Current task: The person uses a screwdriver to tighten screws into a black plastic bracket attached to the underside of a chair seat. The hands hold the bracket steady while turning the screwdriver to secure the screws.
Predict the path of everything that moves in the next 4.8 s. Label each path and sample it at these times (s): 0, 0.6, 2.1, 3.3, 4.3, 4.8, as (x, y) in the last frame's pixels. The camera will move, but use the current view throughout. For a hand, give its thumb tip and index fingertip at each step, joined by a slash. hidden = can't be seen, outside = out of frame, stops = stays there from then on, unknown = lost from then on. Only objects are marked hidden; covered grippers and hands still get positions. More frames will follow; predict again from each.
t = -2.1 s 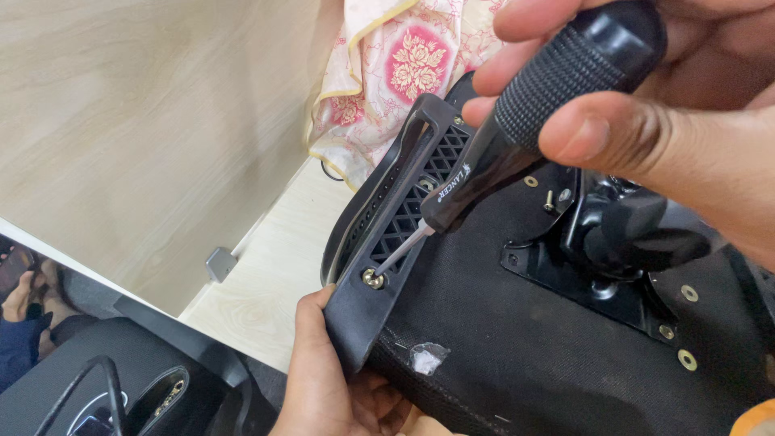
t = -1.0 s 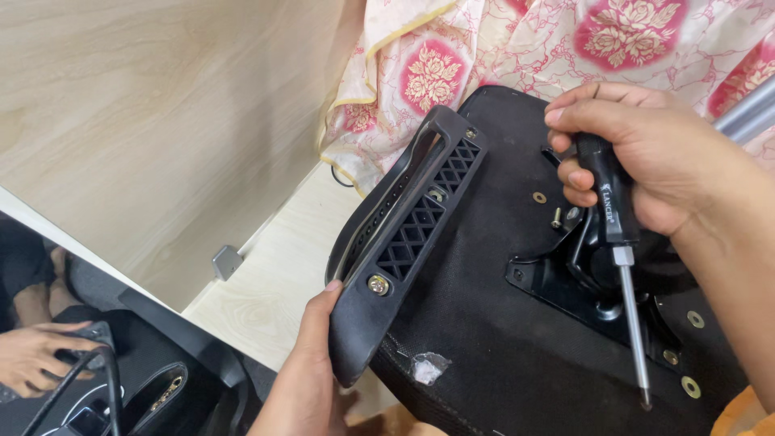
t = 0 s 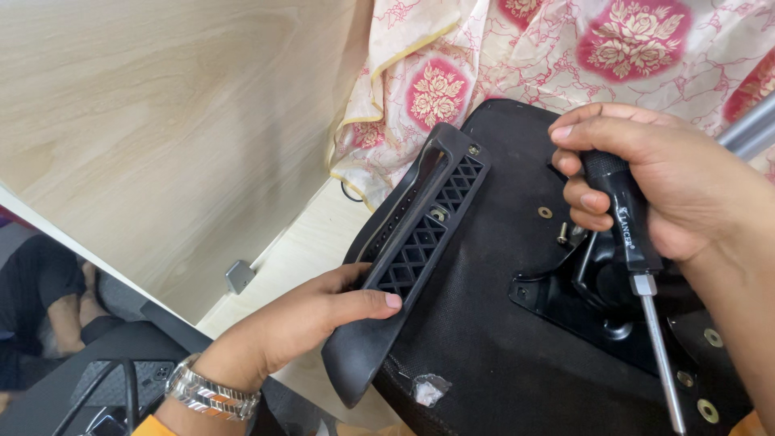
black-handled screwdriver: (641, 266) (565, 227) (503, 210) (517, 214) stops
left hand: (389, 295)/(388, 288) (396, 291)/(373, 262) (367, 295)/(375, 275) (371, 303)/(383, 274) (364, 305)/(374, 277) (374, 300)/(385, 270)
right hand: (570, 136)/(565, 138) (580, 107)/(582, 115) (575, 142)/(585, 89) (591, 146)/(593, 101) (588, 152)/(595, 104) (584, 154)/(593, 99)

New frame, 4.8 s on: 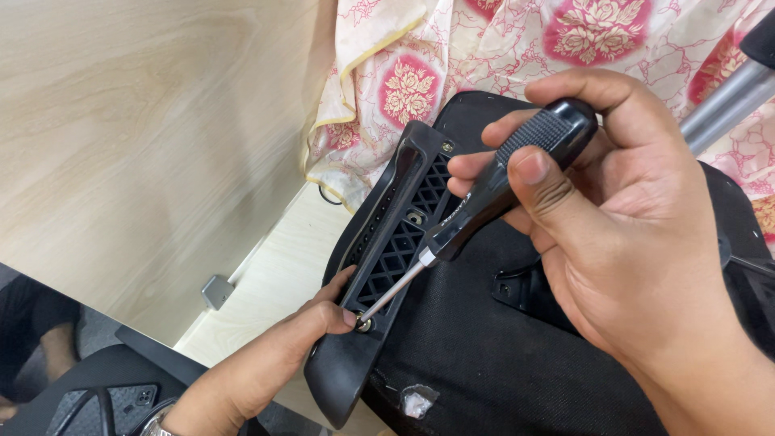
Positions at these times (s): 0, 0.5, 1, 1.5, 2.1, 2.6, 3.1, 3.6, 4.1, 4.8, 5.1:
black-handled screwdriver: (470, 217) (470, 219) (472, 217) (465, 223) (452, 218) (464, 213) (465, 214) (437, 208) (429, 208) (415, 199) (418, 212)
brass screw with washer: (364, 323) (363, 323) (363, 323) (360, 326) (349, 324) (351, 325) (353, 325) (344, 326) (337, 329) (328, 327) (322, 330)
left hand: (346, 310)/(361, 276) (339, 323)/(354, 291) (339, 325)/(354, 292) (339, 321)/(355, 285) (342, 312)/(352, 282) (352, 304)/(360, 279) (347, 311)/(361, 285) (344, 308)/(362, 285) (343, 312)/(361, 284) (342, 272)/(357, 281) (353, 269)/(359, 284)
right hand: (531, 154)/(540, 95) (524, 157)/(537, 98) (528, 161)/(545, 102) (514, 186)/(539, 107) (475, 189)/(502, 99) (495, 166)/(519, 102) (503, 160)/(523, 105) (429, 196)/(464, 96) (414, 194)/(446, 84) (404, 194)/(431, 79) (417, 188)/(446, 106)

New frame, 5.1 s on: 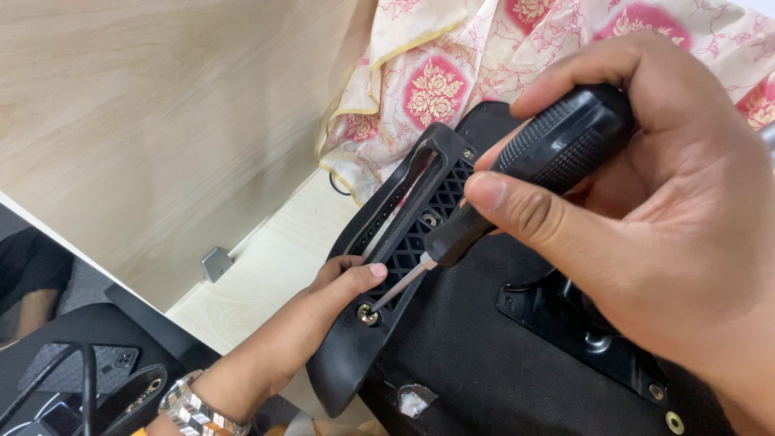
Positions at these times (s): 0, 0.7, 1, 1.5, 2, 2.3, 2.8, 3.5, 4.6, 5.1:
black-handled screwdriver: (482, 208) (474, 217) (474, 211) (489, 233) (480, 219) (460, 199) (457, 197) (458, 209) (452, 206) (452, 208)
brass screw with washer: (368, 315) (344, 323) (341, 319) (346, 312) (353, 315) (353, 314) (355, 307) stops
left hand: (375, 260)/(372, 278) (375, 288)/(379, 273) (376, 285)/(372, 273) (380, 282)/(373, 276) stops
right hand: (487, 184)/(530, 106) (511, 111)/(506, 132) (529, 90)/(531, 160) (531, 82)/(546, 139) (525, 49)/(542, 102) (510, 102)/(500, 76) (510, 139)/(490, 111) (480, 138)/(501, 95) (466, 136)/(491, 89) (465, 136)/(493, 85)

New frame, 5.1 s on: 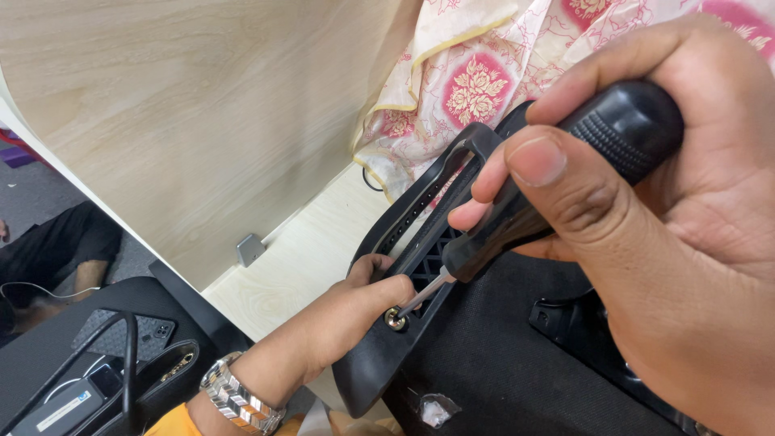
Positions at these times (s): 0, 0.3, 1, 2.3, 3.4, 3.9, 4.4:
black-handled screwdriver: (509, 223) (510, 223) (505, 212) (539, 208) (531, 209) (529, 215) (542, 224)
brass screw with washer: (395, 319) (395, 320) (402, 321) (397, 322) (405, 324) (409, 320) (418, 324)
left hand: (412, 282)/(400, 278) (412, 283)/(401, 279) (410, 283)/(400, 279) (390, 320)/(392, 279) (379, 306)/(390, 280) (383, 298)/(396, 279) (381, 306)/(383, 283)
right hand: (537, 148)/(565, 93) (536, 148)/(564, 93) (476, 220)/(557, 87) (533, 184)/(600, 85) (530, 179)/(598, 92) (527, 193)/(604, 103) (549, 206)/(627, 113)

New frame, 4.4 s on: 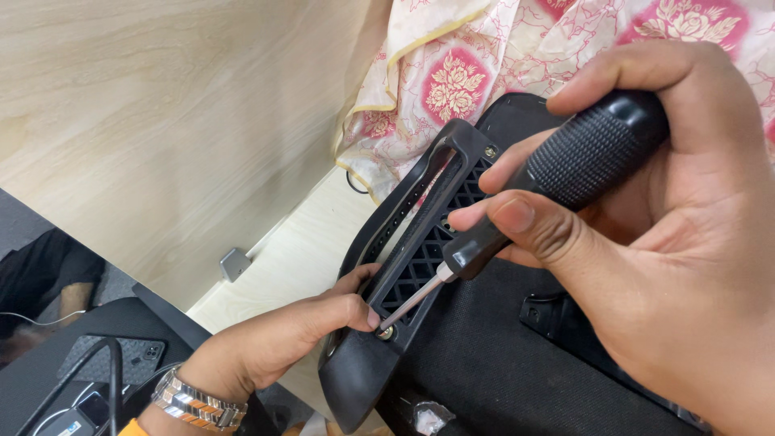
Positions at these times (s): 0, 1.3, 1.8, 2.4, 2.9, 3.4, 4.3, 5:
black-handled screwdriver: (503, 220) (500, 220) (517, 215) (519, 236) (528, 242) (527, 239) (540, 240) (518, 233)
brass screw with washer: (384, 331) (389, 333) (388, 329) (384, 336) (400, 344) (397, 348) (401, 350) (395, 347)
left hand: (364, 311)/(370, 286) (364, 320)/(382, 282) (372, 322)/(364, 282) (368, 312)/(375, 278) (367, 311)/(383, 281) (366, 313)/(379, 278) (378, 315)/(383, 284) (376, 310)/(386, 284)
right hand: (507, 201)/(576, 101) (494, 215)/(571, 113) (530, 189)/(597, 115) (533, 216)/(600, 141) (523, 216)/(603, 132) (535, 255)/(601, 154) (539, 241)/(618, 140) (512, 256)/(575, 140)

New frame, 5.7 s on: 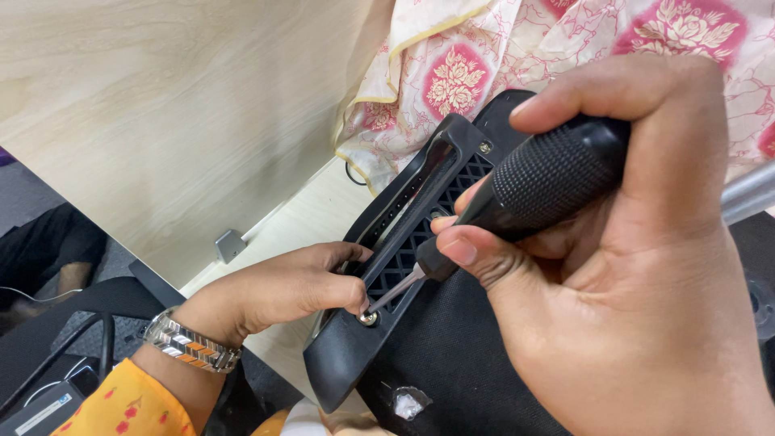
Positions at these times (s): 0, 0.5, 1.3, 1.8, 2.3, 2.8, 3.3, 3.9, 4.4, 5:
black-handled screwdriver: (480, 218) (458, 209) (470, 233) (478, 232) (486, 247) (462, 204) (462, 213) (519, 241) (478, 243) (478, 227)
brass screw with washer: (368, 317) (358, 316) (349, 314) (339, 308) (338, 301) (339, 310) (337, 304) (360, 307) (348, 308) (359, 316)
left hand: (363, 300)/(378, 275) (362, 297)/(387, 275) (382, 290)/(375, 267) (386, 292)/(372, 269) (398, 281)/(366, 276) (399, 278)/(364, 272) (399, 278)/(369, 272) (403, 282)/(365, 296) (401, 278)/(365, 279) (367, 293)/(377, 272)
right hand: (452, 227)/(553, 114) (493, 203)/(501, 75) (467, 168)/(487, 130) (488, 136)/(495, 136) (533, 116)/(548, 122) (563, 41)/(494, 76) (494, 59)/(495, 168) (697, 54)/(598, 202) (571, 23)/(540, 182) (540, 175)/(527, 106)

